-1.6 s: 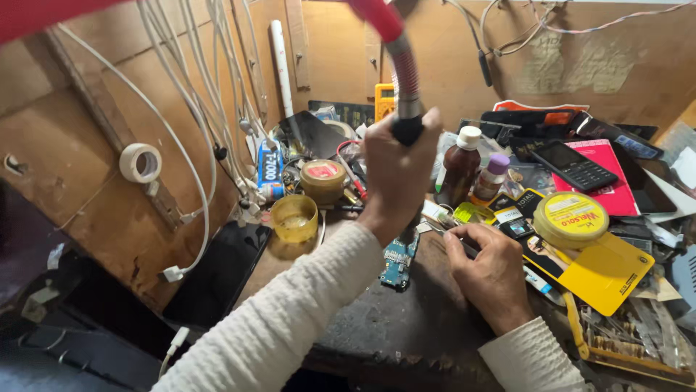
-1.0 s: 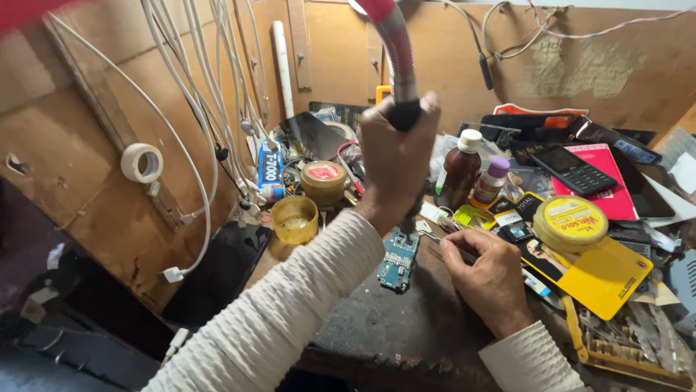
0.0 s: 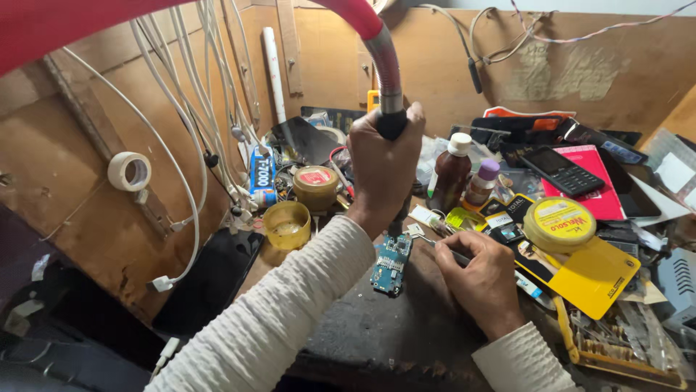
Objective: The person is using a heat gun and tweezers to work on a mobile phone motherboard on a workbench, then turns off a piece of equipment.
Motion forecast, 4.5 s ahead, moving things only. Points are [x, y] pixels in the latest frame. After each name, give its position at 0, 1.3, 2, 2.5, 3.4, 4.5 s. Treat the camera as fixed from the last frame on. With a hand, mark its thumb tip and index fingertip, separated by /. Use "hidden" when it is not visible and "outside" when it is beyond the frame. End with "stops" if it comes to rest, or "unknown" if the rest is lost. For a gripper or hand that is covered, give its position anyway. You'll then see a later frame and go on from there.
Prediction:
heat gun with black handle and red hose: [391, 125] [400, 127] [409, 127] [411, 123] [402, 123] [397, 127]
metal tweezers: [450, 253] [448, 235] stops
left hand: [420, 108]/[416, 137] [429, 110]/[419, 144] [438, 108]/[437, 140] [438, 108]/[434, 139] [428, 110]/[419, 141] [426, 110]/[421, 140]
right hand: [440, 244]/[448, 244] [435, 230]/[441, 228] [436, 224]/[443, 225] [438, 223]/[444, 225] stops

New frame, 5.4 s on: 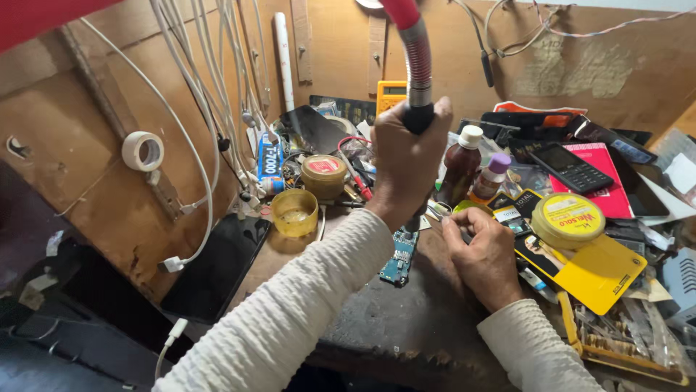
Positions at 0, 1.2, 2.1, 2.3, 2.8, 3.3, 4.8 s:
heat gun with black handle and red hose: [418, 119] [416, 116] [407, 121] [422, 120] [417, 116] [402, 118] [396, 114]
left hand: [444, 102]/[436, 131] [443, 100]/[435, 131] [439, 102]/[436, 130] [446, 104]/[439, 133] [446, 99]/[442, 128] [435, 100]/[428, 131] [429, 95]/[421, 127]

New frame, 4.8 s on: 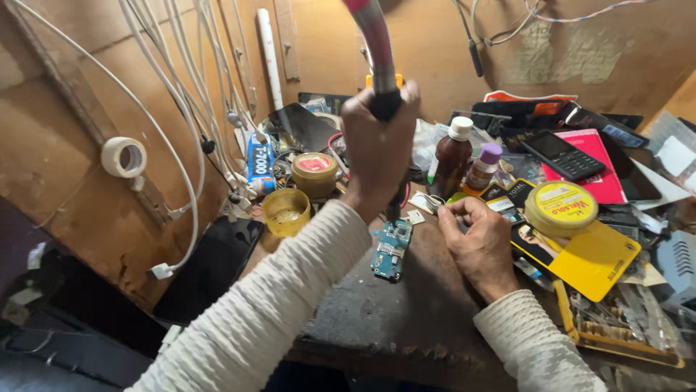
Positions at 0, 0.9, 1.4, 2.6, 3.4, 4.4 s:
heat gun with black handle and red hose: [384, 106] [410, 111] [396, 105] [395, 116] [395, 109] [407, 102]
left hand: [417, 86]/[409, 118] [436, 93]/[431, 123] [427, 88]/[421, 122] [424, 95]/[418, 127] [422, 91]/[415, 122] [435, 86]/[426, 119]

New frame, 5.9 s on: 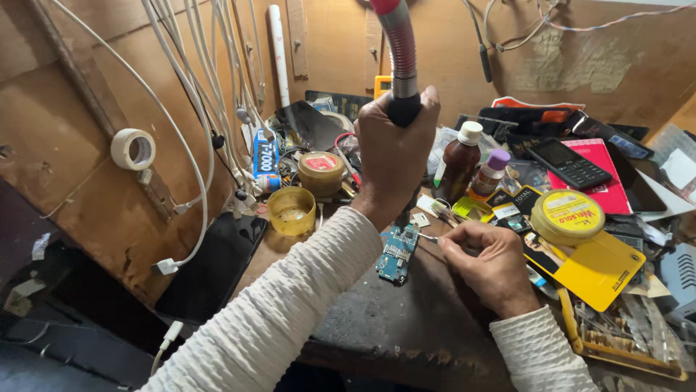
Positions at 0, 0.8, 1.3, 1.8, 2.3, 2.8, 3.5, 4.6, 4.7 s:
heat gun with black handle and red hose: [403, 111] [404, 115] [403, 115] [411, 118] [417, 121] [418, 115] [424, 118] [404, 121] [420, 115]
metal tweezers: [450, 244] [446, 243] [447, 244] [460, 238] stops
left hand: [433, 93]/[424, 127] [435, 95]/[428, 128] [435, 97]/[427, 127] [446, 98]/[439, 131] [447, 104]/[439, 135] [447, 98]/[439, 130] [452, 105]/[447, 133] [436, 101]/[429, 130] [446, 102]/[441, 130]
right hand: [444, 242]/[444, 246] [440, 244]/[440, 245] [444, 244]/[444, 247] [449, 233]/[453, 238] [450, 229]/[454, 232] stops

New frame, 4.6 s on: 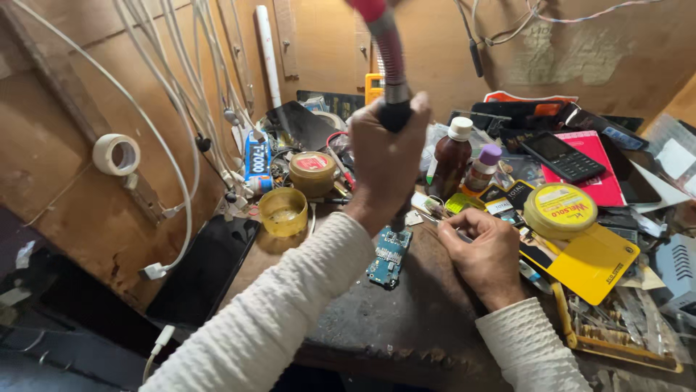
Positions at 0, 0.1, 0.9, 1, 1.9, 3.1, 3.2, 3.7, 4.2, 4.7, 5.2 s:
heat gun with black handle and red hose: [395, 115] [410, 110] [407, 110] [393, 112] [408, 116] [410, 112] [402, 108] [389, 112] [400, 110] [404, 105] [382, 106]

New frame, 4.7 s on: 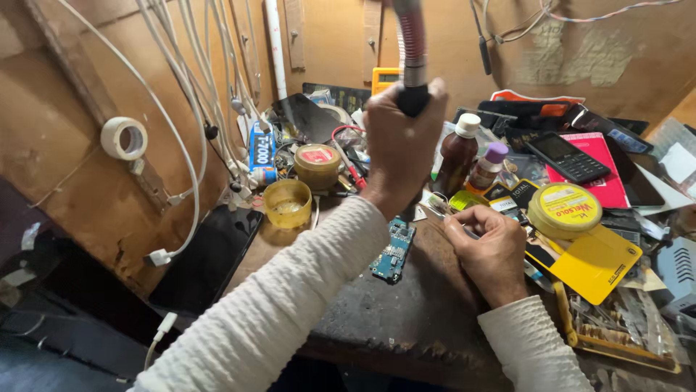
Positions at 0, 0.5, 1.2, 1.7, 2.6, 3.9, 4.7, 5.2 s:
heat gun with black handle and red hose: [412, 100] [390, 101] [402, 97] [387, 101] [409, 107] [393, 99] [403, 107] [410, 110]
left hand: [439, 86]/[432, 116] [423, 83]/[416, 115] [432, 83]/[424, 116] [421, 82]/[413, 116] [437, 91]/[429, 122] [426, 81]/[418, 112] [434, 89]/[426, 120] [439, 89]/[432, 124]

